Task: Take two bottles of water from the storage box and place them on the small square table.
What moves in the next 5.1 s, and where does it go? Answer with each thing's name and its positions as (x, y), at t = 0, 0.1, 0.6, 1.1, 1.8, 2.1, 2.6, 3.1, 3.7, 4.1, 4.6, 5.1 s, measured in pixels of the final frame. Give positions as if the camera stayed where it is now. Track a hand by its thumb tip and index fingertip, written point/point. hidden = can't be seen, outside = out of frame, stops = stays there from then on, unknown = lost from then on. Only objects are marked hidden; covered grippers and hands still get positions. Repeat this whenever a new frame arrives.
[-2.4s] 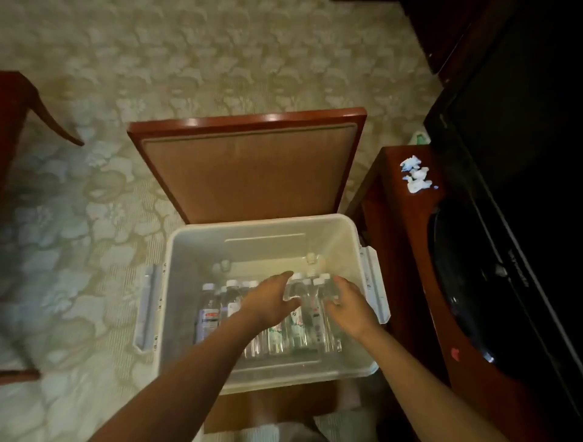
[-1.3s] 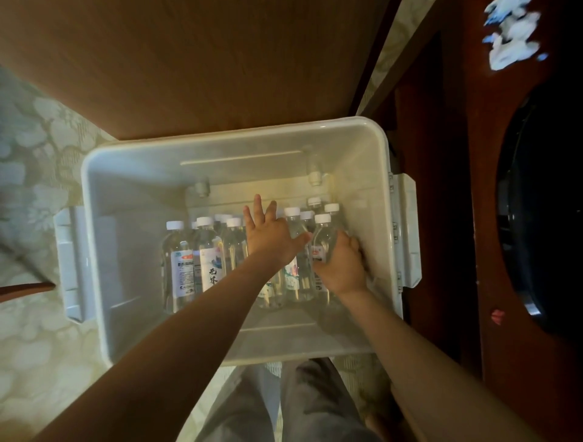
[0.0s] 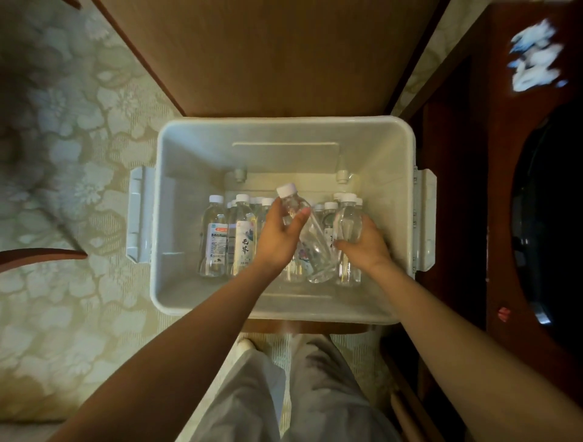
clear water bottle with white cap: (309, 235) (299, 233) (200, 263) outside outside outside outside outside outside outside outside outside
clear water bottle with white cap: (348, 240) (345, 235) (263, 257) outside outside outside outside outside outside outside outside outside
left hand: (306, 207)/(298, 201) (296, 201)/(290, 197) (167, 208)/(193, 210) outside outside outside outside outside outside outside outside outside
right hand: (330, 243)/(351, 213) (332, 236)/(345, 212) (262, 243)/(256, 235) outside outside outside outside outside outside outside outside outside

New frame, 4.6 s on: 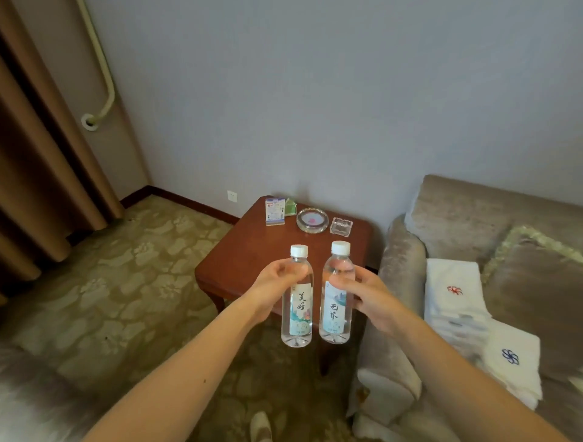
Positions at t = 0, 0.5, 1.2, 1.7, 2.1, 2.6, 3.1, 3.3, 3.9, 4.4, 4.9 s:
clear water bottle with white cap: (297, 297) (293, 194) (277, 202) (270, 224) stops
clear water bottle with white cap: (337, 293) (313, 190) (289, 200) (279, 224) (281, 226) (280, 230) (283, 231) stops
left hand: (308, 266)/(300, 261) (299, 191)/(297, 186) (281, 204)/(283, 196) (275, 221)/(277, 213) (276, 220)/(279, 213) (274, 224)/(276, 218) (274, 241)/(273, 226) (274, 241)/(273, 225) (271, 244)/(264, 229) (271, 231)/(277, 210) (315, 280)/(350, 252)
right hand: (328, 280)/(328, 270) (308, 198)/(312, 189) (289, 209)/(290, 200) (282, 228)/(282, 219) (283, 228)/(285, 219) (280, 231)/(284, 224) (283, 244)/(288, 231) (283, 244)/(288, 231) (282, 249)/(297, 237) (294, 235)/(306, 216) (325, 302)/(367, 279)

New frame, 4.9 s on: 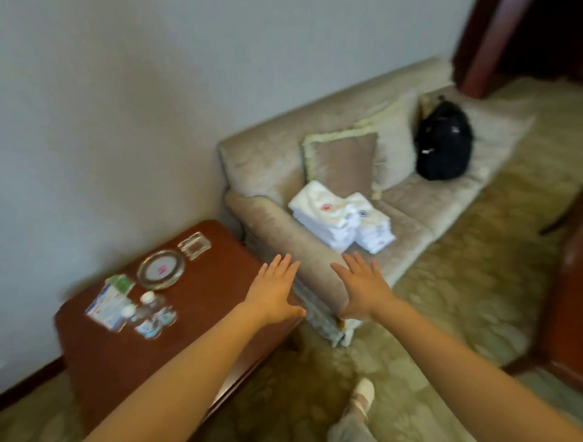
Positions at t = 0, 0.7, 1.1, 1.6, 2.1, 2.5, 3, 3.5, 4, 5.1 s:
left hand: (309, 308)/(298, 256) outside outside unknown
right hand: (335, 310)/(332, 259) outside outside unknown

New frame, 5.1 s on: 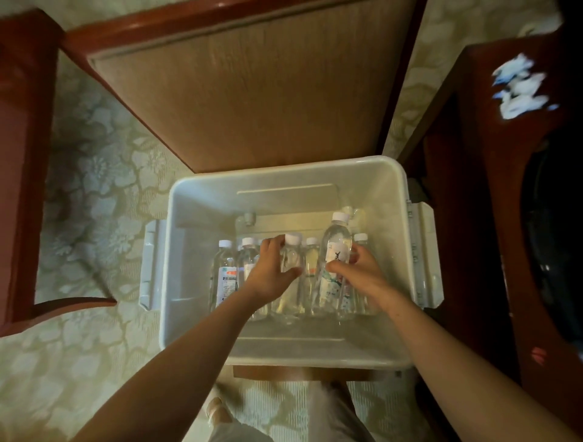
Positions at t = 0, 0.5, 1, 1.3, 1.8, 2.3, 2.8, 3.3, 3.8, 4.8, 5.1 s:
clear water bottle with white cap: (289, 278) (223, 279) (49, 411) outside outside outside outside outside outside outside outside
clear water bottle with white cap: (332, 265) (303, 243) (130, 324) outside outside outside outside outside outside outside outside
left hand: (299, 267)/(285, 236) (221, 236)/(244, 240) outside/(36, 369) outside unknown
right hand: (327, 266)/(336, 249) (295, 245)/(297, 231) (91, 317)/(108, 321) outside outside outside outside outside outside outside outside

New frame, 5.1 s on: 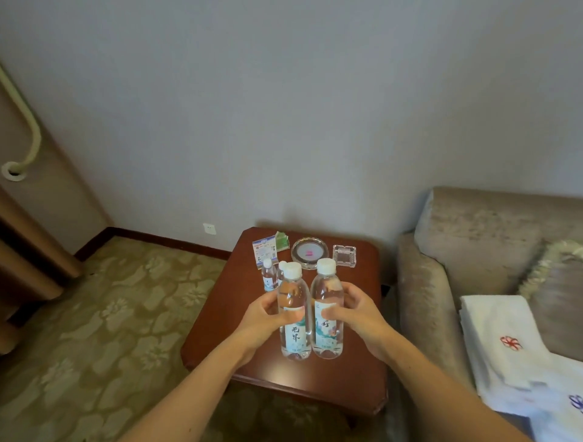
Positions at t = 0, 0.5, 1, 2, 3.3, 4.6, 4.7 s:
clear water bottle with white cap: (294, 312) (273, 297) (281, 308) (307, 287) (302, 280) stops
clear water bottle with white cap: (327, 309) (293, 294) (297, 312) (322, 289) (316, 284) stops
left hand: (304, 315)/(298, 295) (277, 306)/(273, 288) (285, 313)/(283, 295) (311, 288)/(308, 269) (306, 301)/(303, 290) (298, 312)/(300, 291) (296, 311)/(297, 290)
right hand: (323, 315)/(326, 290) (293, 305)/(294, 287) (298, 314)/(298, 298) (322, 288)/(321, 279) (317, 294)/(319, 279) (314, 316)/(318, 287) (314, 314)/(319, 284)

